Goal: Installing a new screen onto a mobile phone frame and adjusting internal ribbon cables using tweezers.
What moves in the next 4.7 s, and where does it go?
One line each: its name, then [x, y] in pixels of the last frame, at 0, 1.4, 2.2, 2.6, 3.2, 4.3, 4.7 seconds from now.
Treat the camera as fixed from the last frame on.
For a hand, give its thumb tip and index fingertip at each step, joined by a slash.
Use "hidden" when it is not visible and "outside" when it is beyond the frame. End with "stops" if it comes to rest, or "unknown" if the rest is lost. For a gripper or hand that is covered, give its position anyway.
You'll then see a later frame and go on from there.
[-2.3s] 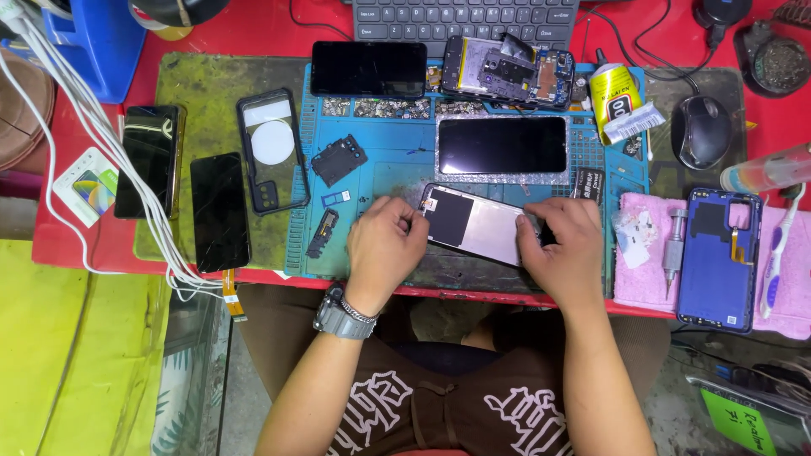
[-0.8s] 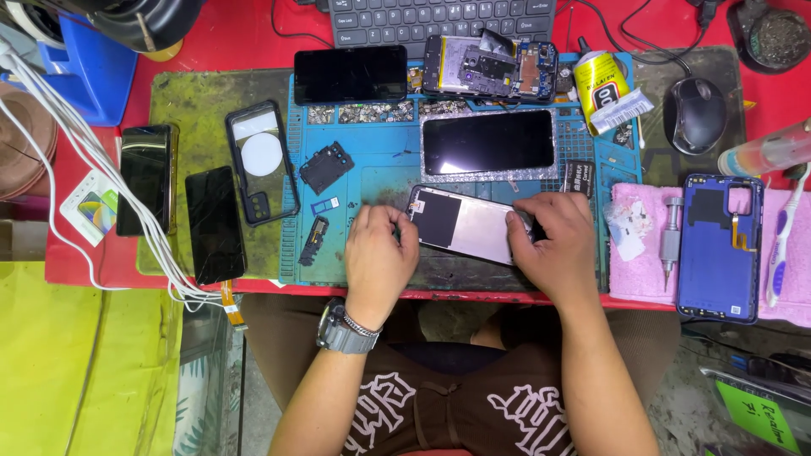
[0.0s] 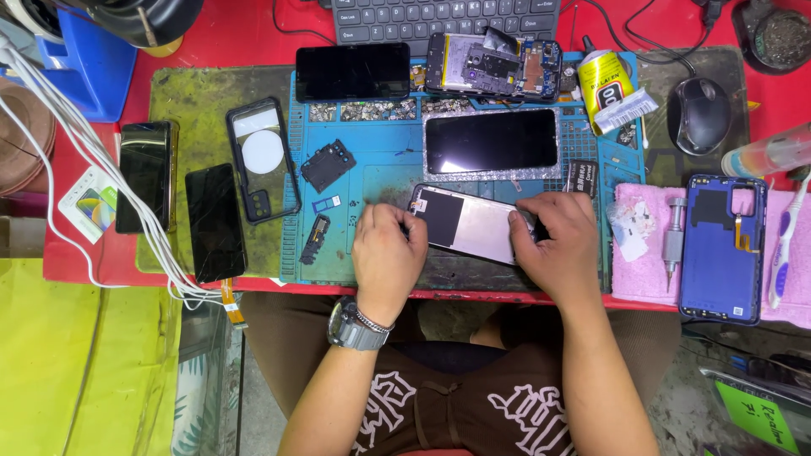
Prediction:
blue phone back housing: [724, 251] [724, 251] [724, 251] [724, 251] [724, 251] [724, 251] [704, 244]
left hand: [406, 219]/[400, 226] [407, 220]/[401, 226] [399, 209]/[406, 208] [399, 210]/[404, 208] [398, 209]/[402, 202] [397, 211]/[396, 217] [400, 207]/[396, 219]
right hand: [514, 213]/[517, 206] [513, 213]/[516, 206] [513, 213]/[515, 204] [512, 212]/[514, 204] [524, 212]/[524, 204] [724, 263]/[730, 260] [737, 271]/[738, 261]

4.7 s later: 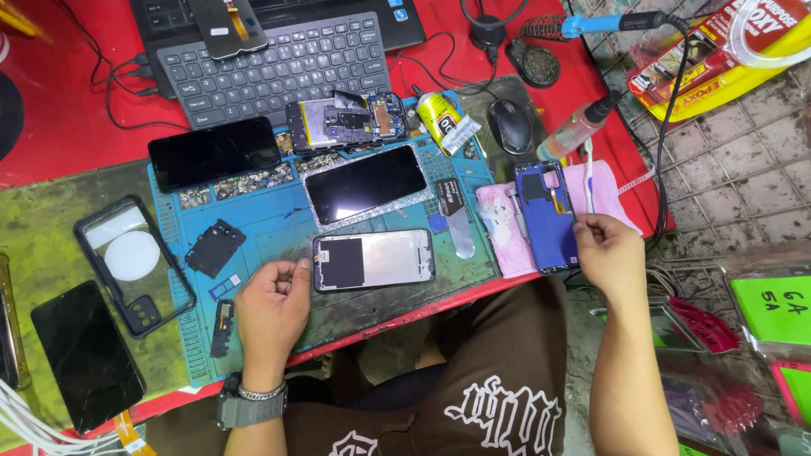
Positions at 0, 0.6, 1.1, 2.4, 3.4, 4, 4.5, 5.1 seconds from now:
metal tweezers: hidden [586, 216] [447, 300] [369, 240] [365, 228] stops
blue phone back housing: [549, 217] [532, 220] stops
left hand: [303, 265]/[303, 277] [302, 265]/[301, 277] [297, 270]/[304, 272] [301, 268]/[303, 263] [310, 273]/[311, 255] [312, 271]/[312, 262] stops
right hand: [577, 229]/[575, 221] [596, 233]/[593, 217] [446, 308]/[442, 300] [363, 243]/[366, 236] [359, 229]/[363, 221] stops

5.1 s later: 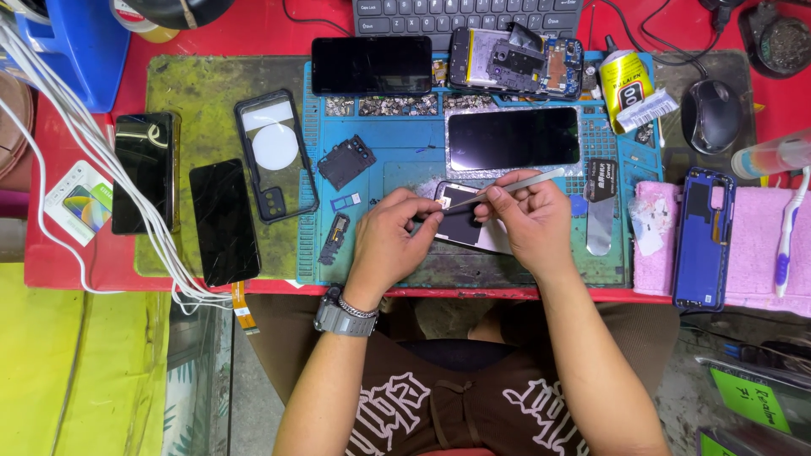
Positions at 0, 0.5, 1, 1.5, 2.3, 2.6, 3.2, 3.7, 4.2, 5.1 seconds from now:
metal tweezers: [503, 190] [501, 192] [492, 202] [490, 203] [503, 193] stops
left hand: [437, 219]/[441, 210] [420, 209]/[427, 199] [422, 209]/[427, 200] [422, 209]/[429, 200] [440, 217]/[445, 209] [438, 216]/[442, 208] [436, 218]/[439, 213] [437, 219]/[440, 211] [440, 216]/[441, 207] [434, 216]/[432, 193]
right hand: [493, 190]/[499, 182] [490, 192]/[496, 186] [476, 207]/[482, 199] [475, 207]/[482, 198] [494, 192]/[502, 186] stops

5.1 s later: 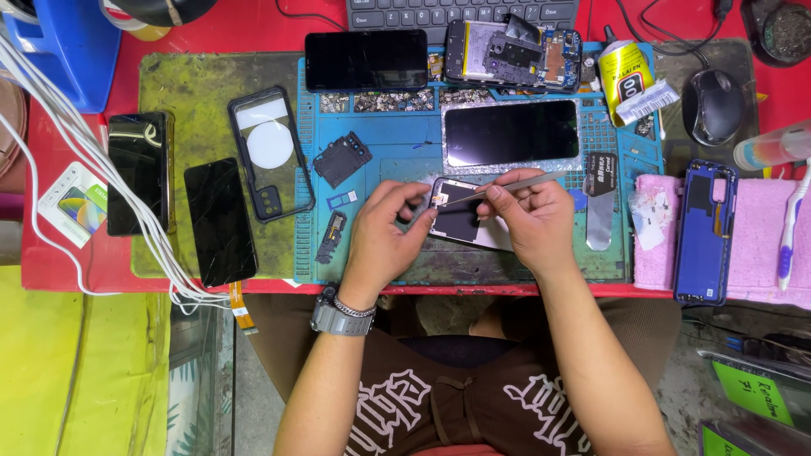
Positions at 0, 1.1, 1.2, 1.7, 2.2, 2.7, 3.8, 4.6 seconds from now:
right hand: [493, 188]/[501, 181] [478, 183]/[486, 176] [478, 182]/[485, 175] [476, 182]/[483, 176] [478, 184]/[484, 177] [483, 183]/[490, 175] stops

